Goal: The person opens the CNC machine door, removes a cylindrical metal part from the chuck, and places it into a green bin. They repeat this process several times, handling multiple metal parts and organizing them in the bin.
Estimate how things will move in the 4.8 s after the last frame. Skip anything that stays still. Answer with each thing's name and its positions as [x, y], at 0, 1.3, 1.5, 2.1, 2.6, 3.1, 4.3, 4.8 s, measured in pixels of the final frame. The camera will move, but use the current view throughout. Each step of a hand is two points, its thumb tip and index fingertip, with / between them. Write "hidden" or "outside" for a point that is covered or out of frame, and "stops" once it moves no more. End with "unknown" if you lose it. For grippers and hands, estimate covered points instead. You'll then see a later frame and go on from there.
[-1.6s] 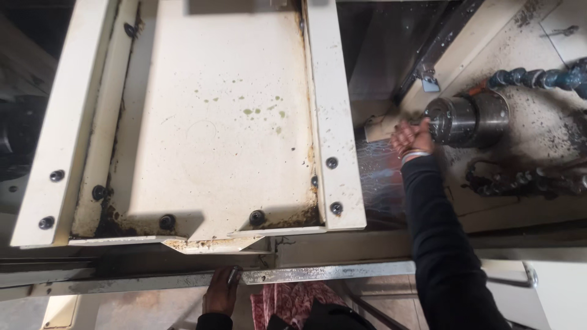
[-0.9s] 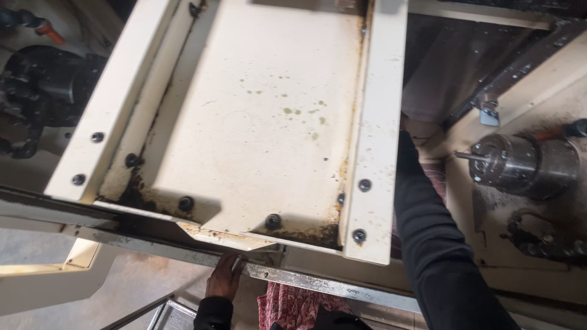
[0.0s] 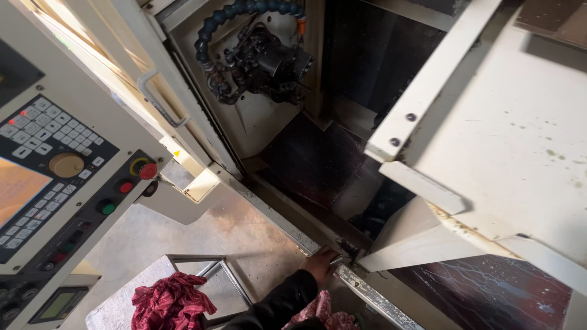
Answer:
cream sliding machine door with windows: [128, 69] [128, 69] [128, 69] [128, 69] [173, 84] [247, 104] [317, 160] [317, 160]
cream sliding machine door with windows: hidden hidden hidden hidden [518, 326] [511, 324] outside outside
cylindrical steel rod: [335, 260] [173, 229] [128, 226] [166, 161] [199, 138] [299, 209] [328, 321] outside
cylindrical steel rod: hidden hidden hidden hidden outside [440, 320] outside outside
left hand: [342, 263]/[346, 249] [180, 214]/[189, 215] [133, 208]/[147, 210] [176, 150]/[173, 146] [215, 138]/[209, 129] [314, 213]/[317, 208] [335, 299]/[342, 291] outside

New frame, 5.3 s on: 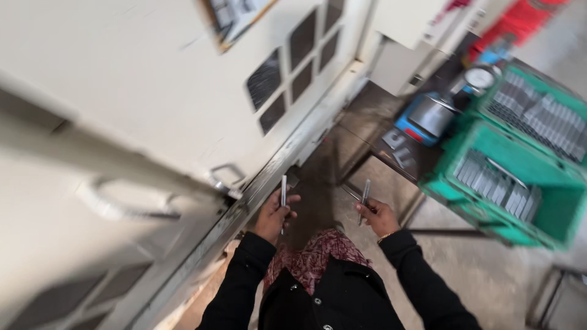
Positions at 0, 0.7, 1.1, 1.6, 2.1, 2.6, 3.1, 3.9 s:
cylindrical steel rod: [283, 202] [299, 153] stops
cylindrical steel rod: [364, 201] [447, 120] [444, 123] [445, 128] [447, 121] [451, 111] [452, 109] [440, 124]
left hand: [286, 207]/[286, 187] [297, 158]/[301, 143] stops
right hand: [358, 204]/[356, 203] [436, 119]/[441, 117] [430, 125]/[438, 122] [430, 131]/[437, 128] [433, 123]/[439, 121] [436, 114]/[443, 113] [435, 112]/[444, 110] [441, 130]/[443, 130]

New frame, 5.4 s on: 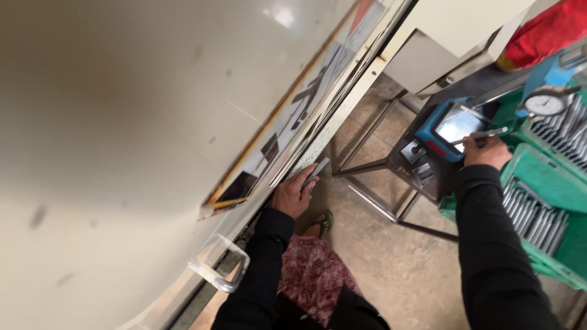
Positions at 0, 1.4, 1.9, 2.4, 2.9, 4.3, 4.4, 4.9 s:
cylindrical steel rod: [315, 173] [313, 174] [313, 173] [356, 215] [476, 141] [480, 128] [481, 127] [497, 164]
cylindrical steel rod: [482, 136] [489, 121] [443, 145] [362, 210] [320, 179] [311, 176] stops
left hand: [311, 182]/[315, 162] [310, 183]/[314, 163] [316, 179]/[319, 171] [364, 203]/[369, 196] [323, 181]/[324, 166] [321, 178]/[321, 165] stops
right hand: [466, 135]/[472, 133] [471, 118]/[478, 118] [436, 146]/[439, 145] [363, 216]/[363, 212] [462, 143]/[469, 141] [467, 130]/[474, 129] [465, 130]/[475, 128] [488, 155]/[482, 153]

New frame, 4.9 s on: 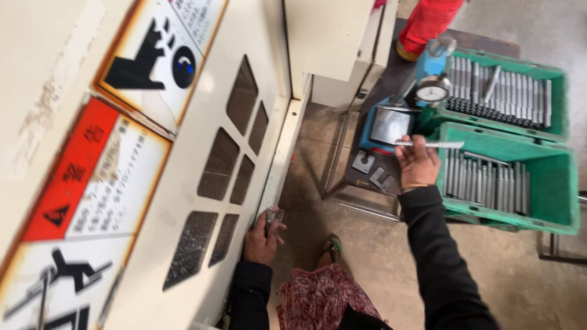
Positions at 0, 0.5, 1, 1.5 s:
cylindrical steel rod: [429, 144] [366, 233] [363, 315] [454, 247]
cylindrical steel rod: [270, 221] [313, 249] [360, 276] [446, 248]
left hand: [276, 221]/[276, 209] [308, 236]/[318, 224] [359, 262]/[373, 260] [360, 160]/[330, 164]
right hand: [418, 139]/[413, 139] [358, 238]/[354, 236] [373, 303]/[364, 300] [446, 236]/[438, 238]

